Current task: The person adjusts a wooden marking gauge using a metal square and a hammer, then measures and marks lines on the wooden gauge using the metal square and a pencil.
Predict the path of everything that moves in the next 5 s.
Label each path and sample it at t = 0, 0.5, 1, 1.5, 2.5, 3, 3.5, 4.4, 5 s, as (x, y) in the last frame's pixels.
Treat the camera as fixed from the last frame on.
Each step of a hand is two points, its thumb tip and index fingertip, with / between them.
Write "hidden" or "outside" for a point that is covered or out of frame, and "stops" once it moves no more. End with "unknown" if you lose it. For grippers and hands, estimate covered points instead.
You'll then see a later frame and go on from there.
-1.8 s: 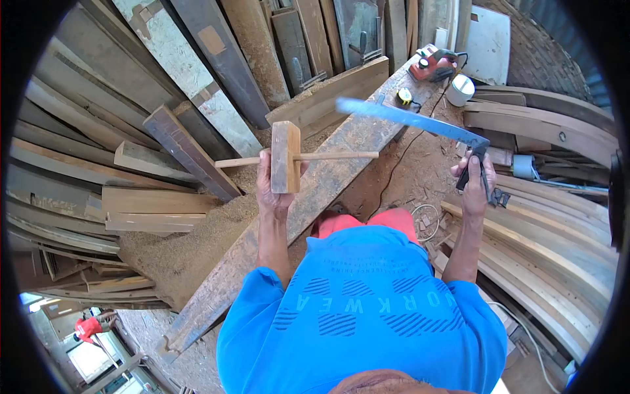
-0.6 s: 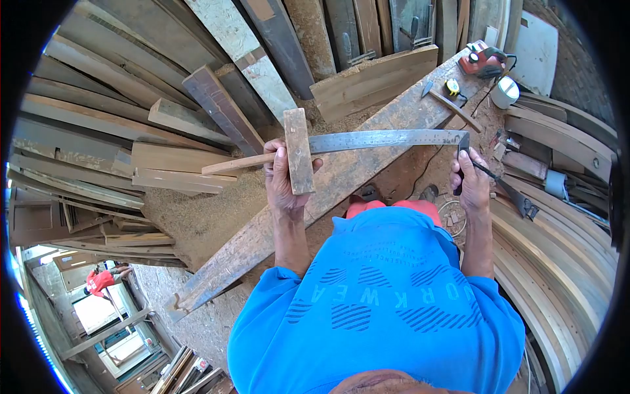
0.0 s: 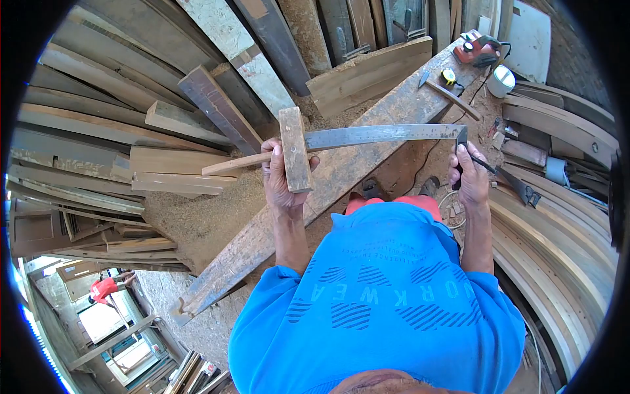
wooden marking gauge: (294, 150) (285, 157) (286, 159) (288, 162) (283, 160) (284, 159) (286, 158) (288, 157) (306, 167)
metal try square with black handle: (399, 132) (389, 134) (392, 133) (393, 137) (386, 135) (384, 132) (385, 129) (382, 136) (381, 140)
black pencil: (481, 164) (473, 162) (472, 161) (471, 164) (462, 159) (459, 152) (459, 149) (444, 145) (436, 143)
left hand: (275, 148)/(278, 145) (261, 158)/(268, 152) (263, 158)/(268, 154) (265, 161)/(271, 156) (260, 162)/(266, 156) (264, 157)/(267, 153) (266, 157)/(269, 153) (266, 158)/(272, 152) (288, 168)/(294, 163)
right hand: (461, 145)/(455, 150) (451, 143)/(445, 148) (452, 144)/(448, 149) (451, 148)/(446, 154) (443, 142)/(438, 150) (440, 139)/(437, 146) (439, 134)/(437, 142) unknown

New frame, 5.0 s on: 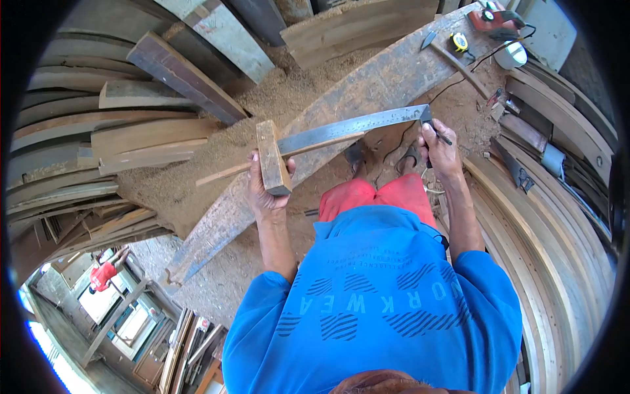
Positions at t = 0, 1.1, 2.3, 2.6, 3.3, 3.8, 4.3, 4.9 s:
wooden marking gauge: (273, 158) (203, 251) (205, 235) (205, 236) (209, 220) (231, 189) (229, 190) (256, 170)
metal try square with black handle: (370, 121) (346, 145) (338, 138) (338, 134) (339, 126) (347, 119) (351, 116) (381, 63)
black pencil: (441, 136) (496, 195) (479, 184) (479, 178) (471, 160) (455, 137) (465, 139) (430, 121)
left hand: (251, 161)/(258, 153) (185, 261)/(185, 222) (185, 241)/(189, 211) (185, 242)/(188, 213) (187, 228)/(195, 192) (207, 196)/(221, 163) (201, 202)/(219, 159) (234, 174)/(252, 146)
right hand: (423, 124)/(422, 133) (464, 160)/(450, 160) (449, 149)/(437, 157) (448, 145)/(437, 151) (438, 129)/(431, 141) (423, 111)/(420, 122) (432, 111)/(427, 121) (409, 70)/(409, 75)

